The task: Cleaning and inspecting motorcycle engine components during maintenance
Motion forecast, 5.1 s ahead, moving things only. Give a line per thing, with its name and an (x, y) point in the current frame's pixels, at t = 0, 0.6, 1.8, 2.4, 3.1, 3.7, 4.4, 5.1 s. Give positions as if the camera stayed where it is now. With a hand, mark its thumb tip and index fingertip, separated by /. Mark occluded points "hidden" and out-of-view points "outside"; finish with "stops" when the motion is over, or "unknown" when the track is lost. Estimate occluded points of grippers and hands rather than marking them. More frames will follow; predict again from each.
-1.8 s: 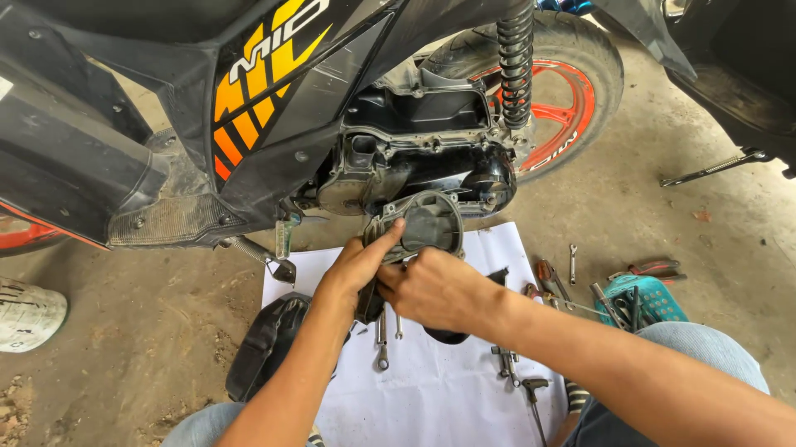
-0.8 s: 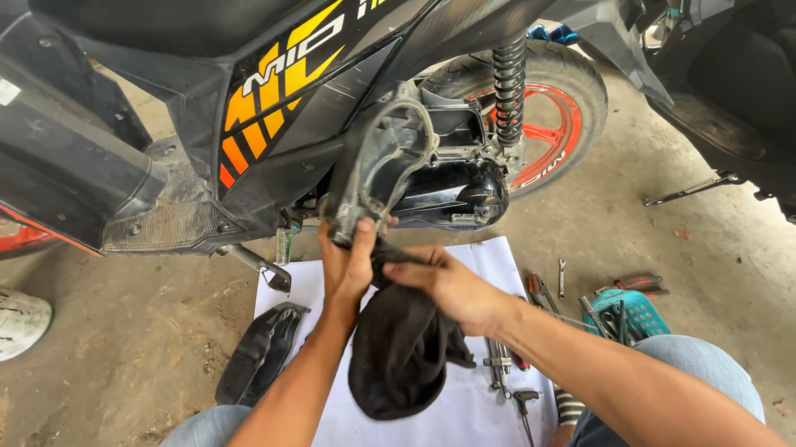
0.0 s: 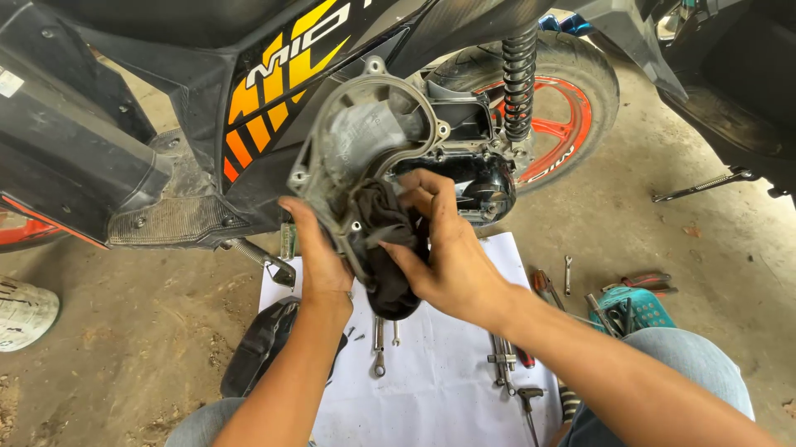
grey plastic engine cover: (357, 168) (382, 176) (402, 217) (394, 237) (399, 236) (387, 266) (392, 267) (394, 244)
black cleaning rag: (389, 248) (432, 336) (431, 305) (429, 269) (423, 286) (432, 279) (440, 302) (434, 308)
left hand: (280, 207)/(327, 175) (351, 189)/(350, 151) (385, 189)/(387, 192) (392, 207)/(403, 227) (400, 209)/(400, 215) (396, 218)/(393, 228) (403, 215)/(399, 221) (385, 207)/(392, 224)
right hand: (395, 251)/(409, 179) (411, 277)/(400, 250) (438, 258)/(401, 256) (423, 235)/(404, 234) (418, 259)/(400, 263) (413, 257)/(403, 260) (418, 275)/(388, 287) (425, 256)/(390, 271)

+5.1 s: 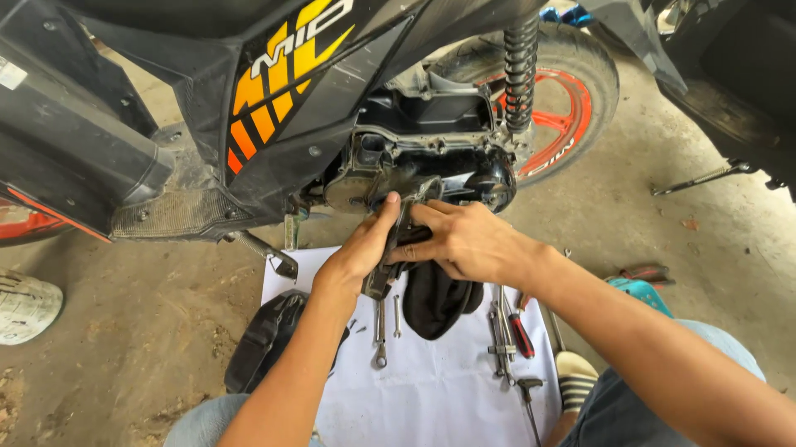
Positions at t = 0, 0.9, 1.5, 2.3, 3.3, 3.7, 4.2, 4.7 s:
grey plastic engine cover: (396, 233) (387, 209) (411, 201) (406, 182) (413, 211) (420, 215) (415, 222) (396, 217)
black cleaning rag: (435, 296) (461, 247) (432, 249) (456, 241) (463, 249) (451, 260) (453, 254) (440, 243)
left hand: (388, 196)/(394, 213) (388, 188)/(380, 173) (353, 182)/(380, 195) (356, 178)/(364, 152) (393, 220)/(397, 176) (400, 219)/(412, 175) (389, 223)/(398, 187) (376, 217)/(391, 173)
right hand: (428, 243)/(392, 259) (411, 281)/(378, 274) (438, 219)/(430, 181) (461, 216)/(455, 170) (438, 206)/(432, 185) (454, 211)/(445, 183) (453, 194)/(455, 196) (431, 205)/(420, 208)

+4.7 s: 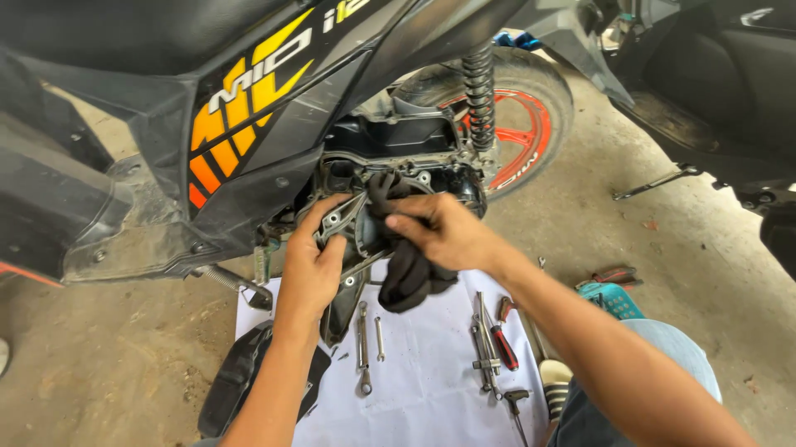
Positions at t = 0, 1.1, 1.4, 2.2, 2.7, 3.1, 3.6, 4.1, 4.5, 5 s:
grey plastic engine cover: (361, 238) (360, 266) (366, 238) (366, 207) (359, 211) (348, 206) (359, 194) (372, 207) stops
black cleaning rag: (407, 261) (423, 291) (428, 208) (410, 203) (446, 183) (407, 239) (407, 240) (392, 275) (411, 255) (417, 269)
left hand: (340, 240)/(351, 195) (351, 252)/(355, 225) (341, 243)/(346, 210) (335, 239)/(328, 195) (319, 232)/(315, 193) (311, 236)/(304, 191) (328, 229)/(316, 184) (346, 225)/(354, 193) (334, 226)/(329, 182) (341, 227)/(339, 184)
right hand: (394, 224)/(384, 227) (388, 245)/(387, 243) (423, 171)/(420, 161) (408, 218)/(403, 210) (457, 179)/(448, 157) (423, 213)/(410, 205) (415, 200)/(410, 192) (404, 221)/(401, 221) (399, 224)/(396, 218) (409, 217)/(411, 218)

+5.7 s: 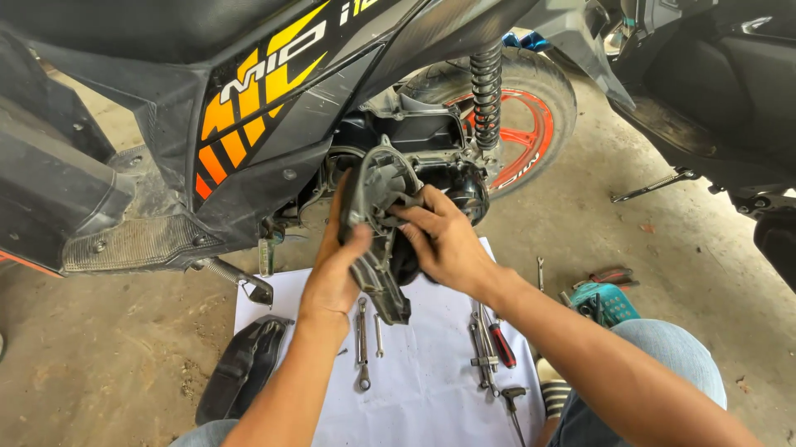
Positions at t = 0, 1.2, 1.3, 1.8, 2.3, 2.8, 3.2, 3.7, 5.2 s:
grey plastic engine cover: (376, 221) (374, 208) (377, 210) (369, 208) (338, 217) (331, 206) (337, 202) (364, 200) (379, 264)
black cleaning rag: (405, 251) (419, 230) (429, 233) (426, 272) (473, 204) (383, 262) (402, 257) (403, 258) (423, 225)
left hand: (368, 211)/(347, 176) (398, 235)/(352, 163) (397, 242)/(357, 168) (391, 221)/(346, 162) (260, 199)/(324, 175) (315, 204)/(312, 207) (313, 195)/(320, 206) (365, 215)/(357, 229) (392, 238)/(379, 258)
right hand: (403, 223)/(396, 216) (404, 221)/(414, 232) (416, 220)/(416, 222) (398, 223)/(406, 228) (461, 177)/(448, 160) (378, 265)/(384, 257) (390, 248)/(401, 248) (398, 231)/(406, 237) (409, 207)/(410, 202)

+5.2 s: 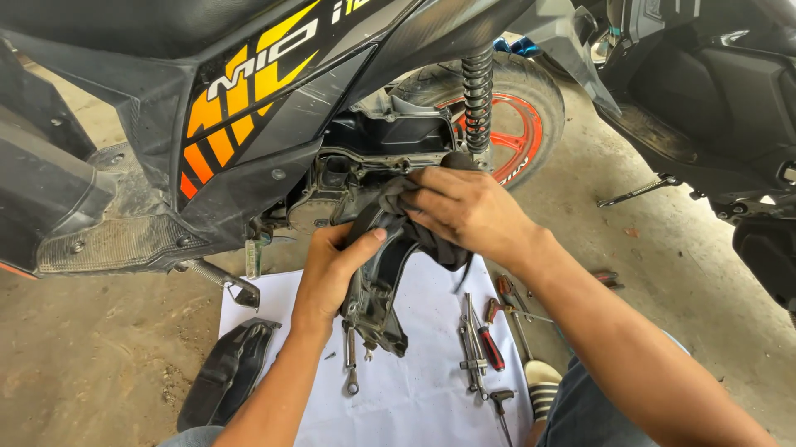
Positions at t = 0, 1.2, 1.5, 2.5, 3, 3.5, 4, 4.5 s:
grey plastic engine cover: (377, 263) (477, 225) (462, 209) (413, 222) (401, 237) (397, 218) (394, 210) (392, 205)
black cleaning rag: (423, 223) (534, 246) (525, 260) (441, 220) (440, 248) (437, 229) (416, 245) (411, 248)
left hand: (391, 237)/(377, 257) (520, 275)/(475, 185) (506, 256)/(465, 184) (421, 186)/(423, 175) (426, 198)/(420, 192) (381, 185)/(384, 185) (395, 181)/(388, 185) (397, 183)/(391, 184)
right hand: (409, 205)/(409, 201) (518, 206)/(519, 203) (537, 190)/(538, 197) (443, 180)/(451, 189) (451, 276)/(428, 249) (449, 237)/(440, 216) (423, 293)/(401, 255) (423, 300)/(406, 265)

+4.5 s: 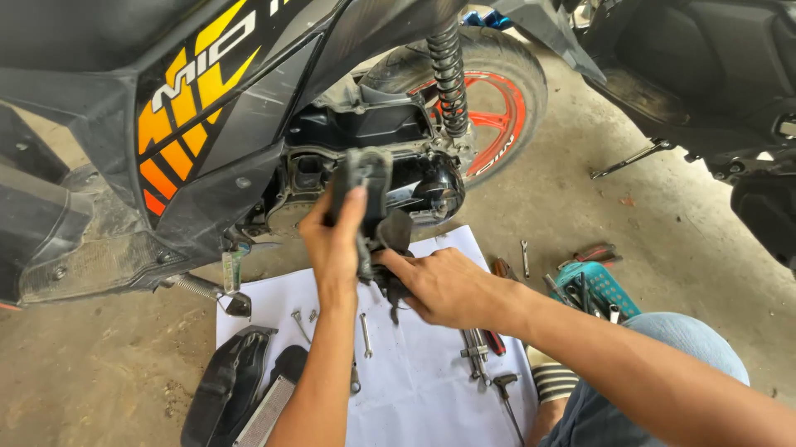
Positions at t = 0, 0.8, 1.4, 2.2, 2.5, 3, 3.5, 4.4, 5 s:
grey plastic engine cover: (368, 205) (343, 213) (338, 204) (324, 211) (366, 210) (331, 209) (358, 206) (373, 206) (362, 203)
black cleaning rag: (394, 246) (483, 197) (405, 252) (454, 246) (427, 267) (462, 258) (413, 261) (401, 283) (450, 261)
left hand: (370, 181)/(365, 183) (288, 187)/(341, 185) (304, 202)/(306, 204) (259, 213)/(322, 178) (327, 205)/(352, 208) (275, 184)/(316, 177) (339, 184)/(338, 198) (368, 175)/(366, 180) (338, 173)/(342, 186)
right hand: (411, 297)/(391, 264) (478, 201)/(480, 174) (415, 271)/(402, 240) (415, 218)/(412, 189) (409, 245)/(408, 210) (441, 211)/(440, 197) (416, 262)/(404, 233) (418, 290)/(402, 265) (446, 238)/(449, 218)

